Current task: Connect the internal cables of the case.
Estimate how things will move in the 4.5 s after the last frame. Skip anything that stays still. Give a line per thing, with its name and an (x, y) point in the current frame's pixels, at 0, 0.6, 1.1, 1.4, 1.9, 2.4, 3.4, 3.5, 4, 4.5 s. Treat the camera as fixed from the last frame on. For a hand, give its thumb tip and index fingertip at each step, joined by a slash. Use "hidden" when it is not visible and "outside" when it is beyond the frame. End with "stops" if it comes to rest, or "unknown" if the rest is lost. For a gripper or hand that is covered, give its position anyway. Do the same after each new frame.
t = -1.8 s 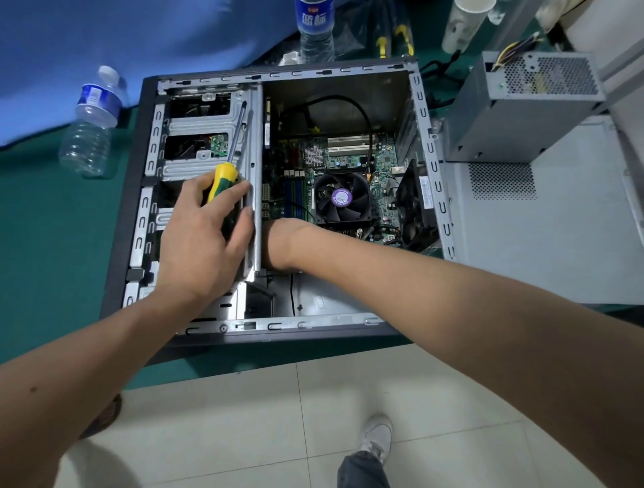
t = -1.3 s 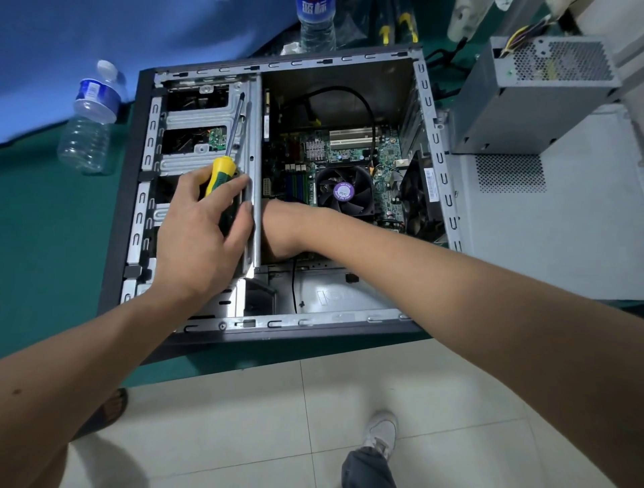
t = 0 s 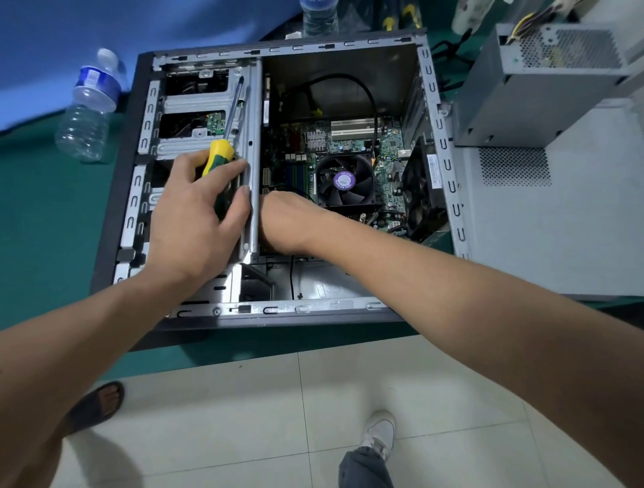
right hand: (261, 222)/(252, 224) (266, 226)/(265, 229) (254, 228)/(253, 222) (266, 214)/(262, 216) (253, 229)/(257, 229) (257, 220)/(259, 227) (251, 228)/(244, 223) (254, 225)/(246, 219) (255, 226)/(246, 226) (259, 222)/(250, 216)

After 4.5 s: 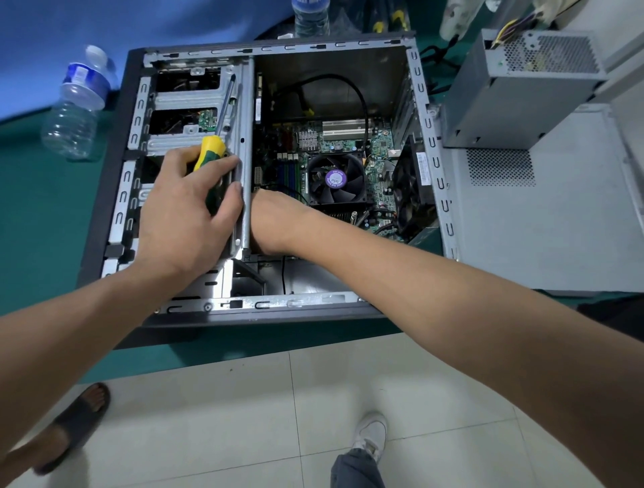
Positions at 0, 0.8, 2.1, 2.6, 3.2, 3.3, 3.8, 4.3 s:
yellow and green screwdriver: (212, 148) (212, 147) (212, 149) (215, 155) (217, 155) (219, 158) (208, 118) (204, 120)
small metal screwdriver bit: hidden hidden (290, 200) (353, 150) (354, 144) (354, 138) (380, 98) hidden
left hand: (235, 183)/(231, 154) (235, 183)/(230, 154) (234, 186)/(230, 157) (237, 190)/(233, 162) (220, 194)/(230, 160) (219, 203)/(229, 162) (227, 144)/(226, 125) (225, 146)/(223, 130)
right hand: (251, 220)/(242, 214) (252, 218)/(250, 224) (294, 196)/(286, 199) (374, 156)/(361, 152) (374, 176)/(359, 156) (371, 172)/(358, 151) (391, 129)/(377, 112) (428, 223)/(425, 218)

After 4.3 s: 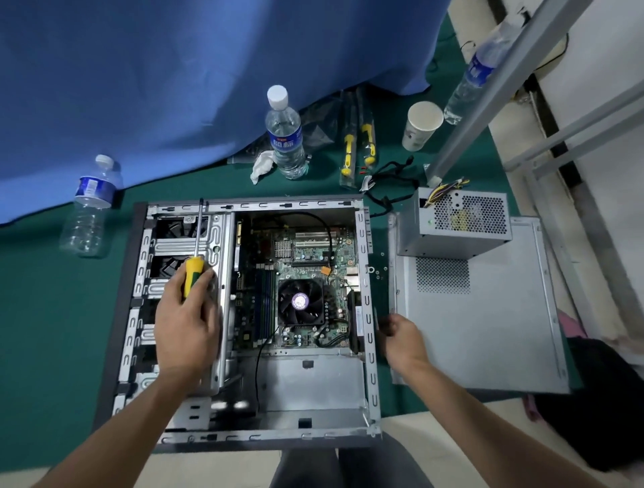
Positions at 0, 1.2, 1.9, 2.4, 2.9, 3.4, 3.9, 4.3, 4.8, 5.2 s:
left hand: (210, 294)/(209, 273) (208, 298)/(209, 273) (208, 302)/(209, 272) (245, 251)/(240, 218) (253, 258)/(246, 209) (253, 259)/(247, 211) (256, 257)/(248, 211) stops
right hand: (377, 333)/(376, 325) (354, 258)/(370, 220) (356, 255)/(370, 220) (356, 255)/(370, 219) (344, 257)/(327, 232) (329, 281)/(323, 271) (337, 263)/(339, 258) (338, 262)/(336, 256) (337, 256)/(330, 255) (337, 255)/(331, 254)

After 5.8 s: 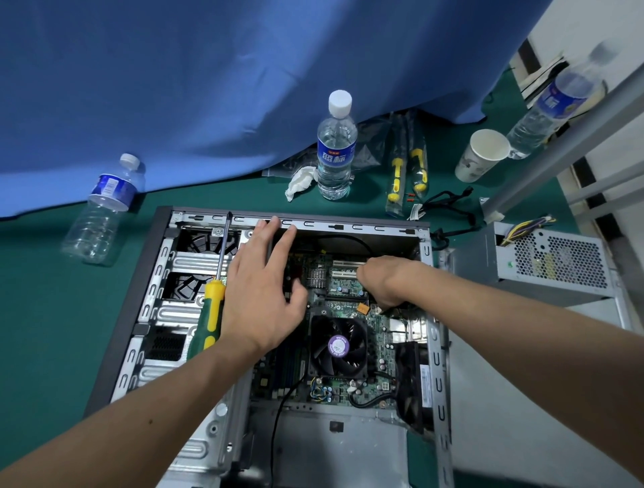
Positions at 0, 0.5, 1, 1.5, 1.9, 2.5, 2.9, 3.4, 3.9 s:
right hand: (382, 290)/(372, 288) (380, 290)/(370, 290) (382, 289)/(372, 295) (383, 292)/(373, 294) (383, 293)/(372, 295) (379, 300)/(378, 299) (385, 278)/(379, 278) (380, 295)/(372, 290) (385, 292)/(375, 292)

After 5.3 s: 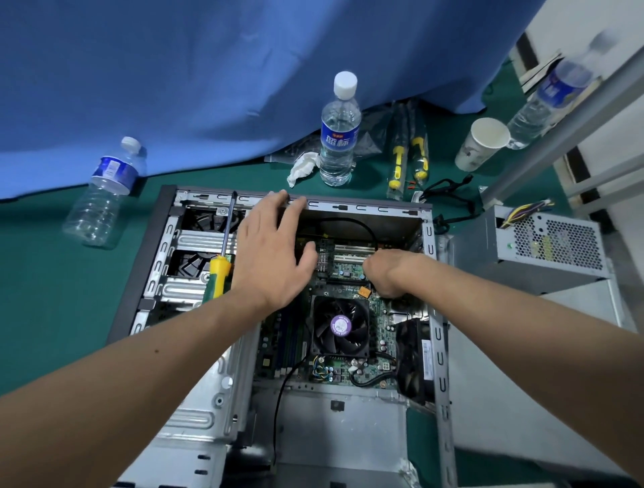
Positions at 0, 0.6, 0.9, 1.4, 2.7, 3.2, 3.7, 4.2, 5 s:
left hand: (310, 242)/(300, 197) (309, 243)/(304, 193) (309, 244)/(303, 193) (309, 244)/(304, 193) (324, 253)/(319, 202) stops
right hand: (383, 277)/(375, 278) (385, 277)/(377, 283) (385, 276)/(376, 279) (392, 272)/(381, 274) (397, 280)/(390, 283) (394, 280)/(386, 283) (396, 284)/(383, 288) (398, 282)/(389, 290) (401, 278)/(387, 277)

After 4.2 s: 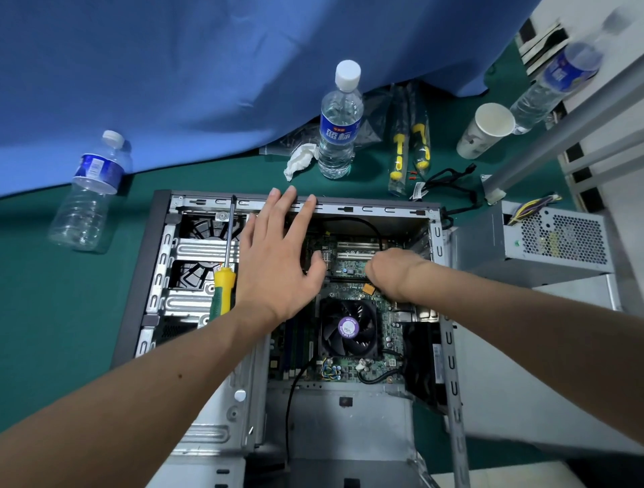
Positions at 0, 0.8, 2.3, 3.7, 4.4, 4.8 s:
black cable with orange connector: (373, 227) (373, 227) (373, 227) (440, 226) (431, 234) (406, 224)
left hand: (316, 252)/(306, 197) (316, 252)/(307, 197) (317, 253)/(307, 198) (326, 263)/(317, 223) (388, 278)/(377, 273) (385, 241)/(371, 241)
right hand: (392, 275)/(383, 284) (395, 270)/(381, 270) (393, 273)/(378, 284) (387, 271)/(383, 265) (424, 172)/(416, 175) (428, 170)/(419, 195)

